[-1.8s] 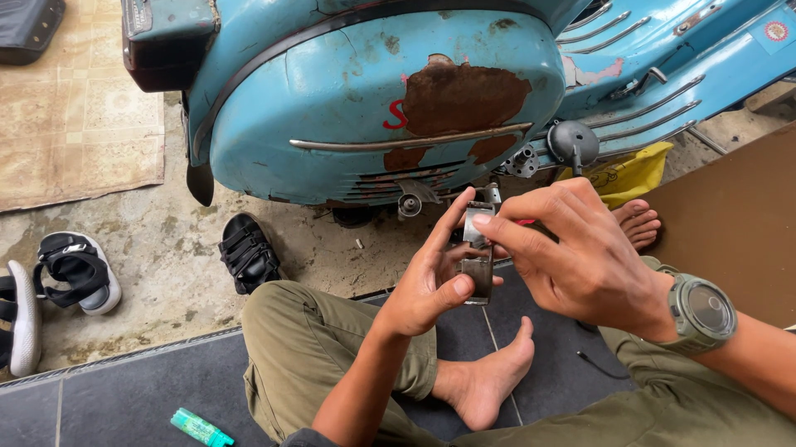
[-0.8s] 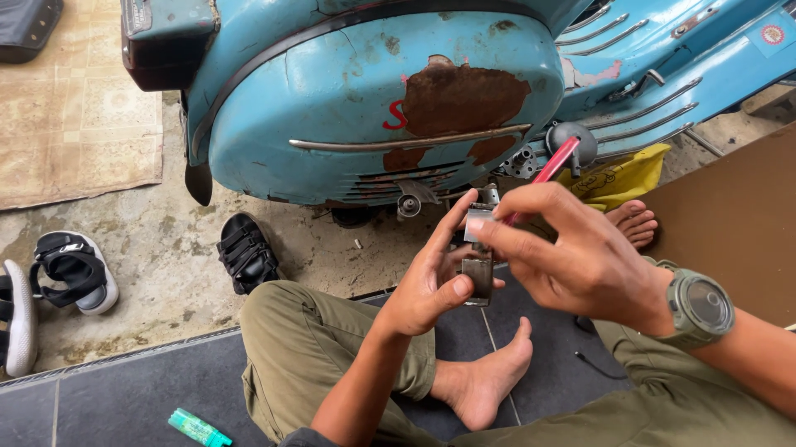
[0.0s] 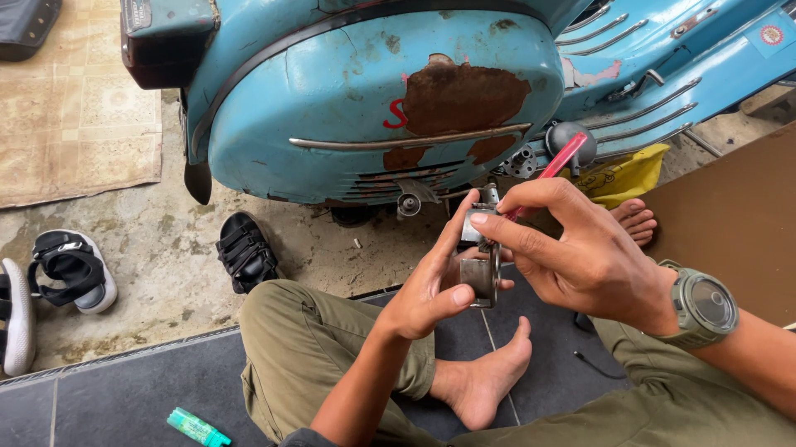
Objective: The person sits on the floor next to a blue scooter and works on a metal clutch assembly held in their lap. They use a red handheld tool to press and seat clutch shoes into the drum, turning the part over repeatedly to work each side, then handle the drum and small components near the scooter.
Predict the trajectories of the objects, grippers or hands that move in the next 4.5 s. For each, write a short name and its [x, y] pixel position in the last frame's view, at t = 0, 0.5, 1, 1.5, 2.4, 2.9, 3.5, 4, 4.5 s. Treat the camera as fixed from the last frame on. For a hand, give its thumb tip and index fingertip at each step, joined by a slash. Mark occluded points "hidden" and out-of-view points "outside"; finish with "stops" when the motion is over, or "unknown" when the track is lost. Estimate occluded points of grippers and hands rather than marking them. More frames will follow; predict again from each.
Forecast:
silver metal clutch drum: [481, 256] [481, 255] [482, 256] [481, 257] [470, 250] [464, 243] [468, 233] [486, 249] [482, 254]
red handheld tool: [549, 175] [549, 172] [550, 178] [555, 170] [545, 181] [527, 178] [525, 139] hidden hidden
left hand: [471, 295]/[477, 195] [475, 297]/[474, 197] [476, 298]/[475, 201] [468, 291]/[476, 206] [460, 282]/[468, 192] [454, 281]/[464, 188] [458, 255]/[463, 182] [476, 286]/[479, 192] [472, 295]/[478, 192]
right hand: [516, 247]/[481, 223] [509, 261]/[477, 233] [511, 257]/[486, 240] [511, 242]/[486, 224] [513, 237]/[492, 218] [507, 235]/[482, 220] [485, 201]/[462, 184] [514, 205]/[495, 190] [524, 216]/[501, 203]

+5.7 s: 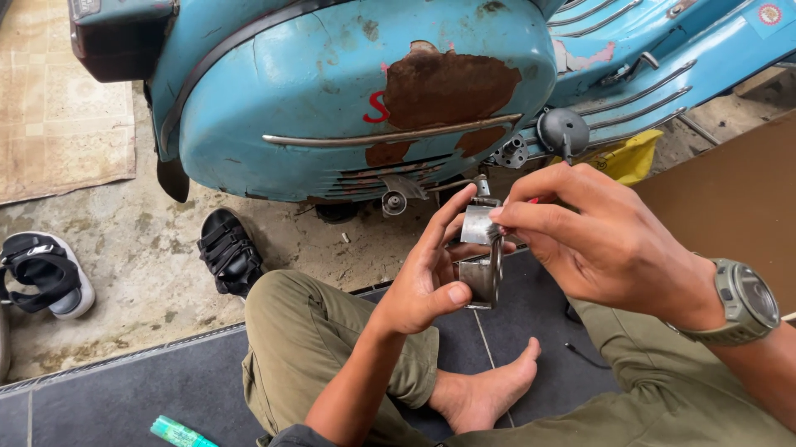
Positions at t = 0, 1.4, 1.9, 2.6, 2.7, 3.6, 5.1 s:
red handheld tool: [532, 201] [533, 208] [539, 200] [530, 218] [538, 207] [535, 211] [549, 190]
left hand: [469, 293]/[473, 188] [474, 285]/[481, 194] stops
right hand: [525, 235]/[501, 217] [525, 239]/[499, 223] [528, 233]/[498, 216] [520, 252]/[492, 237] [529, 239]/[499, 222] [528, 245]/[500, 230] [527, 266]/[491, 254]

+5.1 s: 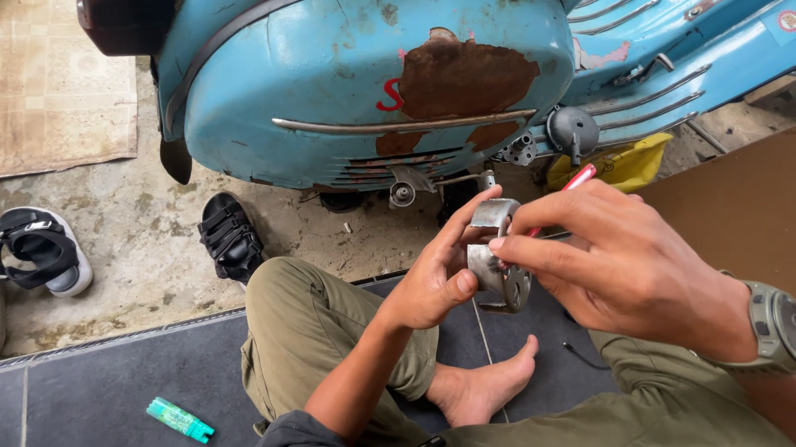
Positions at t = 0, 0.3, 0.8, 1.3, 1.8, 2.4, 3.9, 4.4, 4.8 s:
red handheld tool: [568, 190] [565, 191] [569, 188] [551, 215] [574, 185] [573, 192] [566, 193] stops
right hand: [540, 266]/[505, 252] [542, 269]/[501, 252] [546, 267]/[507, 246] [540, 250]/[518, 235] [543, 258]/[515, 246] [542, 266]/[516, 253] stops

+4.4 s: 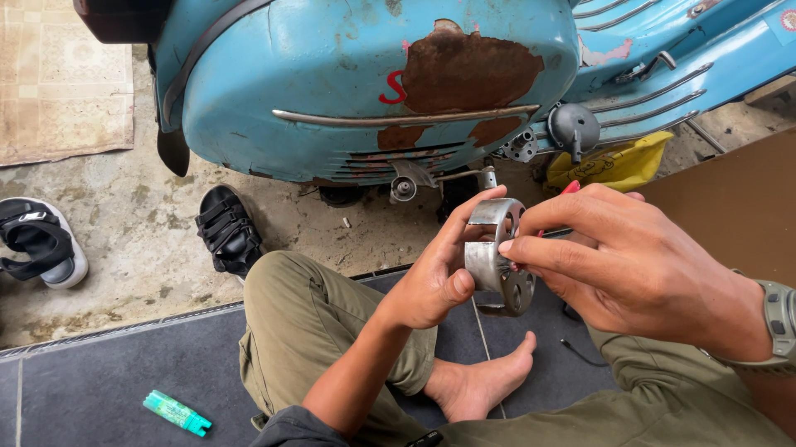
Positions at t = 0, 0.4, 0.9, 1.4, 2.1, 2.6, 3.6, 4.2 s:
red handheld tool: [567, 191] [567, 191] [569, 192] [569, 191] [569, 193] [570, 191] [575, 187] [549, 222]
right hand: [550, 274]/[520, 257] [550, 276]/[518, 257] [543, 272]/[521, 256] [544, 272]/[520, 256] [544, 270]/[522, 257] [544, 269]/[524, 255] [546, 260]/[522, 247] [546, 254]/[520, 238]

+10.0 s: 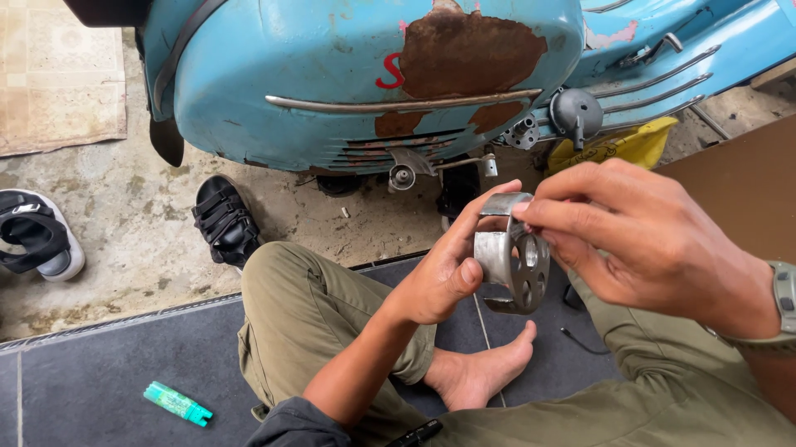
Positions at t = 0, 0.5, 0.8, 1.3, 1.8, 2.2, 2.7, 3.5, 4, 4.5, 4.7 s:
silver metal clutch drum: [512, 253] [508, 251] [510, 250] [511, 252] [510, 251] [512, 252] [518, 257] [530, 266] [536, 271] [526, 262] [523, 261]
red handheld tool: hidden hidden hidden hidden [531, 223] [528, 223] [559, 227] [588, 181] [607, 151] [596, 169] [592, 175]
left hand: [475, 268]/[514, 185] [468, 266]/[511, 183] [471, 263]/[512, 181] [473, 264]/[514, 181] [473, 270]/[515, 181] [476, 267]/[514, 182] [482, 273]/[523, 186] [500, 279]/[535, 199] [507, 287]/[538, 204] [495, 276]/[528, 194] [492, 274]/[528, 190]

